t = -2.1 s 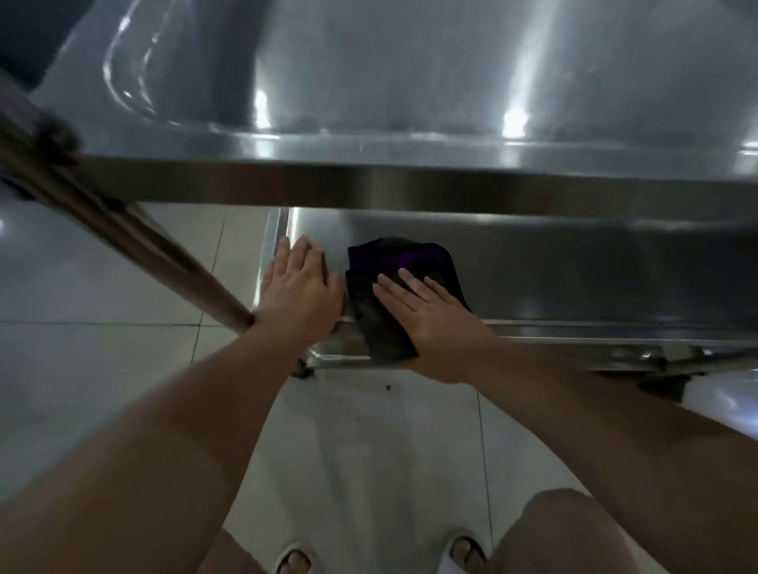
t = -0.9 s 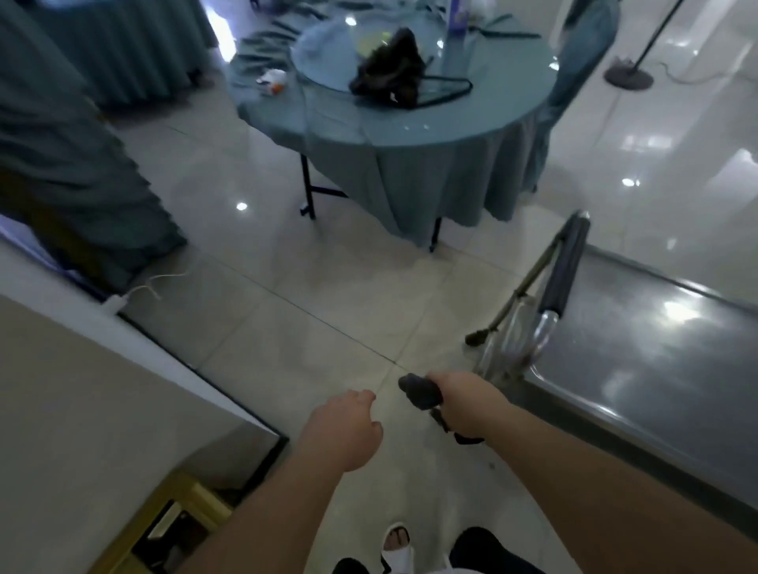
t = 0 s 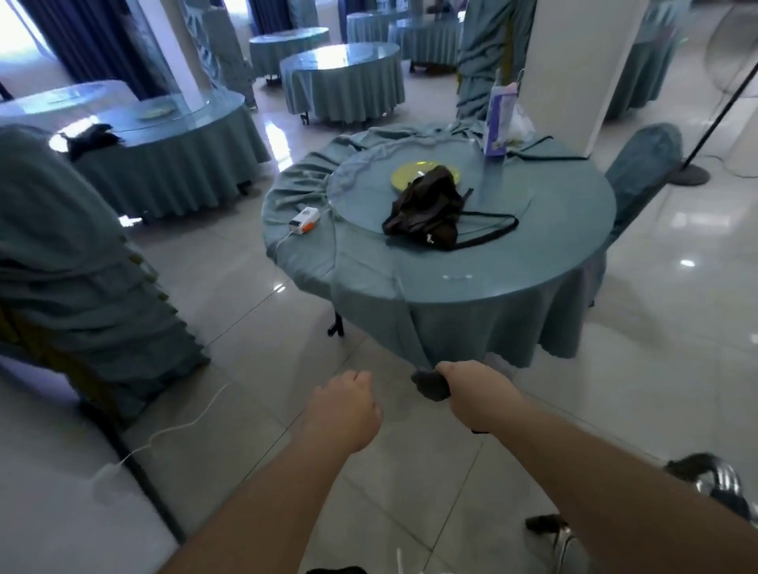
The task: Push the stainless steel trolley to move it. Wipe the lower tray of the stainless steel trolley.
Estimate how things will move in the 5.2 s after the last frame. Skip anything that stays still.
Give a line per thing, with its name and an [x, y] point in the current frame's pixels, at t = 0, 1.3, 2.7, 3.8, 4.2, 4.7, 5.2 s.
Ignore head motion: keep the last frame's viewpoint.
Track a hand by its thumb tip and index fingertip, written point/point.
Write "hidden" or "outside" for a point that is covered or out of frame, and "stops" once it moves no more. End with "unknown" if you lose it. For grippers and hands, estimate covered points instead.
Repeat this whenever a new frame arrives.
dark grey and purple cleaning cloth: [435, 385] [717, 253] outside outside outside outside outside
left hand: [374, 399]/[367, 381] [664, 239]/[666, 236] outside outside outside outside outside
right hand: [457, 393]/[439, 384] [738, 269]/[722, 259] outside outside outside outside outside

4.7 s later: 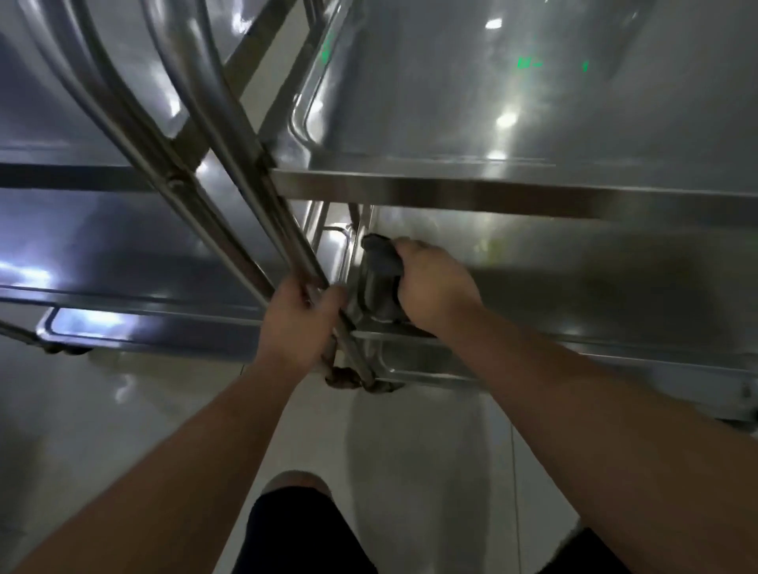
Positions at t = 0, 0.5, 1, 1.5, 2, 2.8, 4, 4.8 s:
dark grey and purple cleaning cloth: [383, 279] [450, 290] [390, 283] [505, 217] [451, 220] [397, 217] [498, 316] outside
left hand: [341, 282]/[327, 285] [336, 280]/[341, 299] [332, 276]/[334, 301] [333, 279]/[330, 300] [333, 279]/[327, 302] [335, 280]/[332, 300] [368, 347]/[337, 320] [589, 390]/[596, 344]
right hand: [404, 280]/[393, 250] [424, 318]/[432, 286] [360, 299]/[363, 266] [462, 215]/[487, 195] [419, 226]/[429, 199] [362, 223]/[372, 197] [468, 351]/[465, 307] [719, 372]/[723, 328]

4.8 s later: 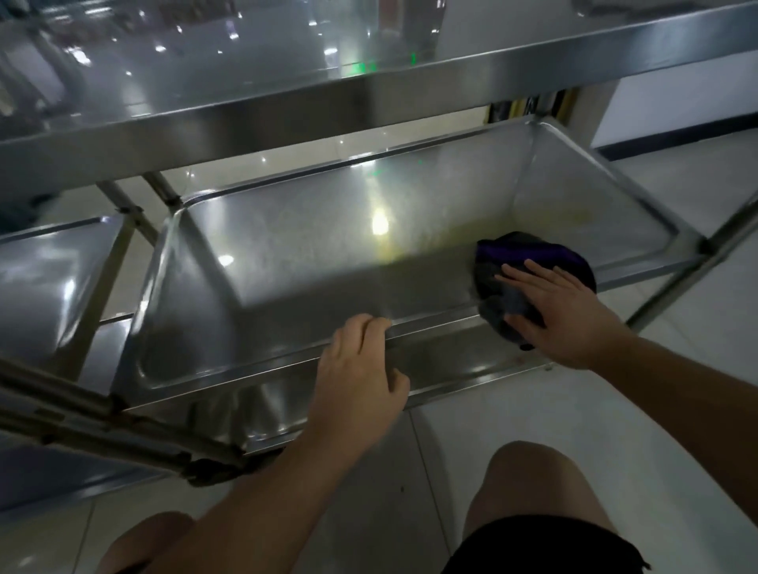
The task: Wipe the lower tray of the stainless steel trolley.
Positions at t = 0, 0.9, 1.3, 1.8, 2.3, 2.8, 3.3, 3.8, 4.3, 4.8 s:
dark grey and purple cleaning cloth: [529, 281] [654, 240] [597, 187] [611, 184] [539, 211] [427, 247] [390, 222] [397, 208] [303, 282] [431, 298]
left hand: [394, 376]/[387, 326] [538, 336]/[516, 263] [536, 339]/[517, 265] [533, 340]/[512, 271] [533, 340]/[517, 264] [341, 299]/[332, 280] [264, 303]/[258, 291] [265, 302]/[264, 297] [252, 291]/[233, 276] [281, 298]/[270, 288]
right hand: [507, 313]/[499, 272] [613, 244]/[623, 221] [559, 190]/[575, 164] [573, 189]/[587, 164] [511, 230]/[516, 194] [399, 279]/[392, 241] [349, 239]/[366, 207] [355, 220]/[373, 195] [275, 322]/[271, 281] [415, 333]/[404, 292]

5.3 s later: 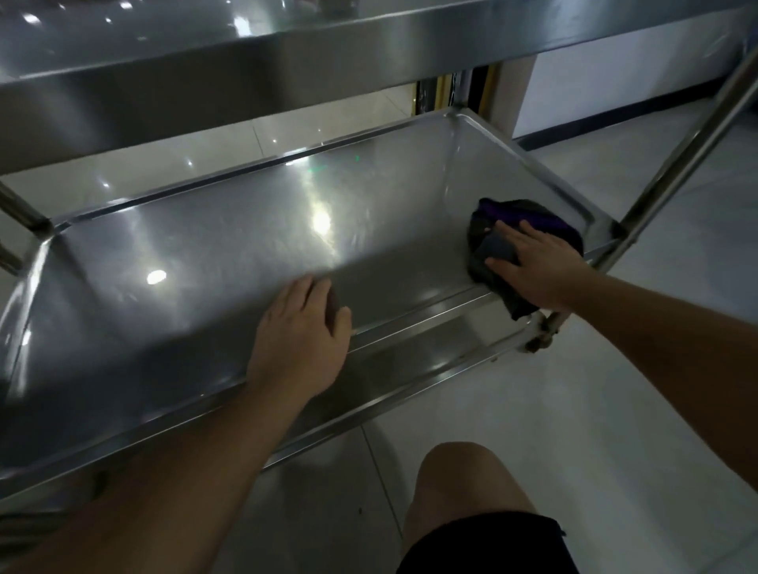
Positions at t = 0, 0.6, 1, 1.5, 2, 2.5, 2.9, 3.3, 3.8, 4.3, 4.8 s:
dark grey and purple cleaning cloth: [521, 246] [494, 230] [313, 291] [172, 353] [133, 386] [119, 455] [184, 521] [236, 417] [249, 402] [152, 455] [156, 408]
left hand: [343, 306]/[323, 278] [353, 303]/[326, 279] [207, 348]/[203, 332] [60, 410]/[73, 385] [54, 414]/[72, 401] [51, 492]/[49, 451] outside/[96, 546] [117, 569]/[112, 557] [117, 499]/[120, 514] [121, 500]/[110, 519] [123, 499]/[109, 519]
right hand: [487, 258]/[496, 224] [450, 240]/[464, 209] [257, 322]/[275, 274] [122, 407]/[135, 344] [134, 464]/[105, 390] [152, 493]/[106, 467] [198, 546]/[170, 555] [231, 406]/[233, 400] [210, 438]/[226, 392] [122, 499]/[120, 468] [126, 446]/[127, 411]

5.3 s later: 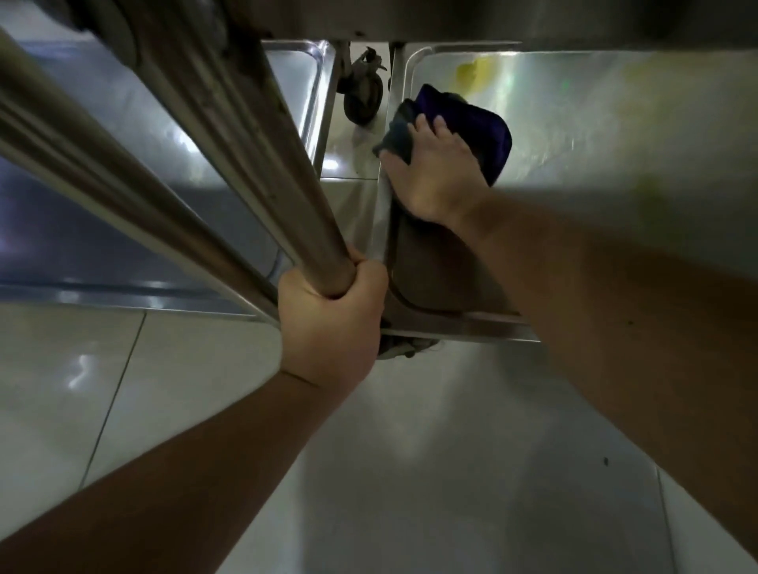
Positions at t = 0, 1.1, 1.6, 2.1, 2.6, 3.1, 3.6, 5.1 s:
dark grey and purple cleaning cloth: [448, 142] [406, 248] [538, 293] [757, 313] outside outside outside outside
left hand: [370, 271]/[355, 300] [371, 268]/[374, 289] [369, 331]/[337, 304] [547, 385]/[549, 320] [680, 407]/[719, 309] outside outside outside
right hand: [382, 152]/[409, 123] [365, 290]/[348, 236] [512, 354]/[486, 288] [742, 375]/[680, 298] outside outside outside outside

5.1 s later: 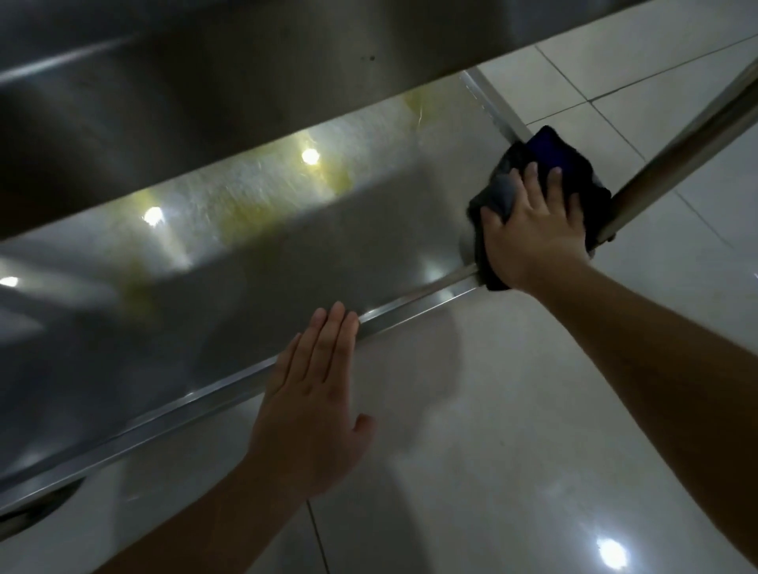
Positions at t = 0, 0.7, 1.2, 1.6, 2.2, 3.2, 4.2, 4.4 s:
dark grey and purple cleaning cloth: [540, 201] [519, 154] [350, 208] [254, 232] [330, 224] outside [113, 385] [149, 401]
left hand: [366, 418]/[349, 317] [365, 421]/[347, 318] [301, 436]/[287, 334] [77, 512]/[18, 418] [55, 523]/outside outside [29, 535]/outside [81, 550]/[12, 466]
right hand: [490, 206]/[518, 167] [460, 169]/[473, 129] [314, 231]/[315, 185] [201, 263]/[225, 212] [265, 227]/[307, 190] outside [138, 456]/[92, 409] [165, 450]/[116, 417]

